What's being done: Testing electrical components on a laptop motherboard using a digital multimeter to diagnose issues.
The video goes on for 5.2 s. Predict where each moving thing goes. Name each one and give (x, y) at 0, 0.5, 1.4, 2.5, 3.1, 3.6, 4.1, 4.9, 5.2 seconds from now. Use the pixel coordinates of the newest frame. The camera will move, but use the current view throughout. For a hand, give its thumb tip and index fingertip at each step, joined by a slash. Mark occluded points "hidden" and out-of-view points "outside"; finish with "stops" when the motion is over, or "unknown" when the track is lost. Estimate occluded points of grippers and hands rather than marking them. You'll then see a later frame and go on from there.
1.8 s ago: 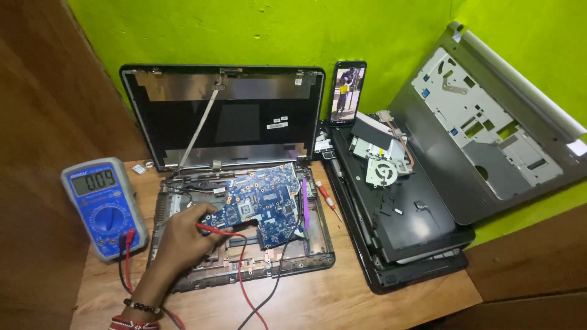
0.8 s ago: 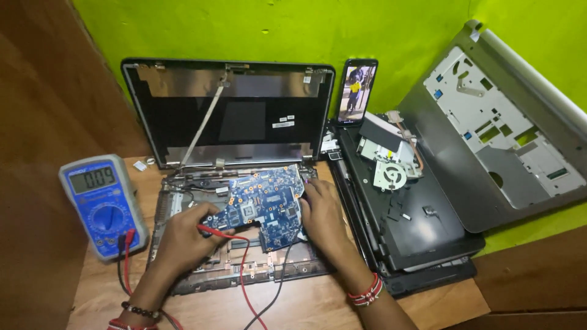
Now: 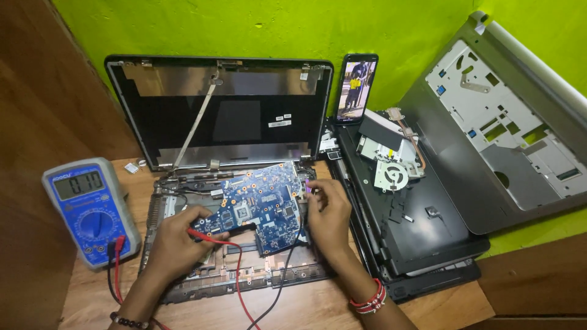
red multimeter probe: (202, 236) (190, 238) (193, 237) (198, 244) (199, 244) (200, 244) (209, 239) stops
black multimeter probe: (304, 204) (330, 184) (318, 194) (319, 202) (319, 202) (319, 202) (322, 205) (312, 206) (317, 207)
right hand: (310, 196)/(308, 186) (327, 188)/(326, 172) (328, 196)/(319, 190) (311, 197)/(314, 195) (310, 197)/(313, 198) (309, 197)/(311, 198) (314, 196)/(318, 196) stops

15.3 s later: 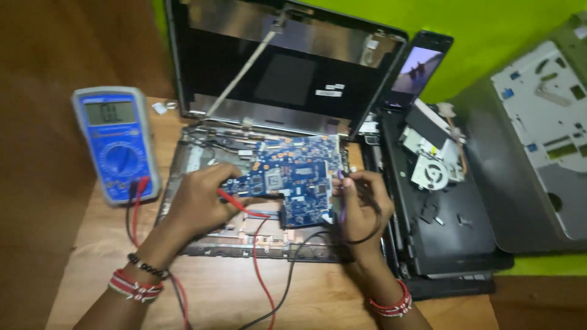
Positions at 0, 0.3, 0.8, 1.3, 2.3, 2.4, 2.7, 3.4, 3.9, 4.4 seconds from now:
black multimeter probe: (361, 189) (358, 187) (359, 187) (359, 186) (358, 188) (357, 186) (354, 185) (361, 186) (367, 179) (369, 178)
right hand: (342, 181)/(344, 178) (348, 178)/(348, 177) (349, 178)/(349, 178) (348, 178)/(348, 178) (344, 179)/(345, 179) (341, 180)/(343, 179) (341, 178)/(344, 178) (352, 177)/(352, 175) (367, 178)/(357, 171) (373, 178)/(358, 173)

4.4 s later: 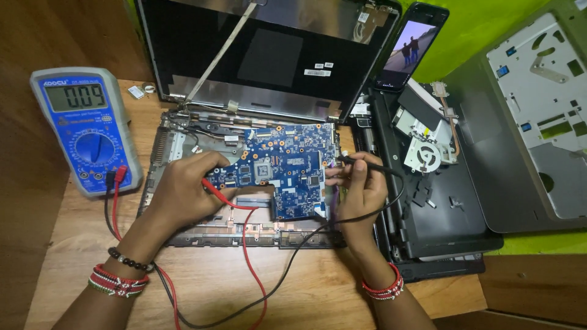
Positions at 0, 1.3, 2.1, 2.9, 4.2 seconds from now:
black multimeter probe: (361, 163) (360, 164) (360, 164) (359, 163) (319, 178)
right hand: (365, 163)/(350, 158) (359, 161)/(344, 160) (358, 161)/(343, 160) (358, 161)/(344, 158) (346, 167)/(345, 151)

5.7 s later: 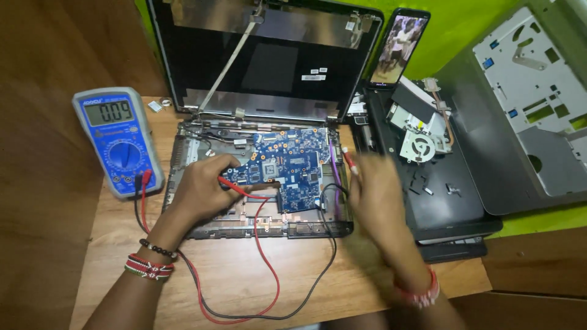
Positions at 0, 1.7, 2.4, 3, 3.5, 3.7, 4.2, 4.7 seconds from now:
black multimeter probe: (356, 186) hidden (337, 173) stops
right hand: (354, 178)/(347, 159) (440, 309)/(454, 328) (326, 164)/(325, 164) (323, 165)/(328, 159) (327, 163)/(330, 164) stops

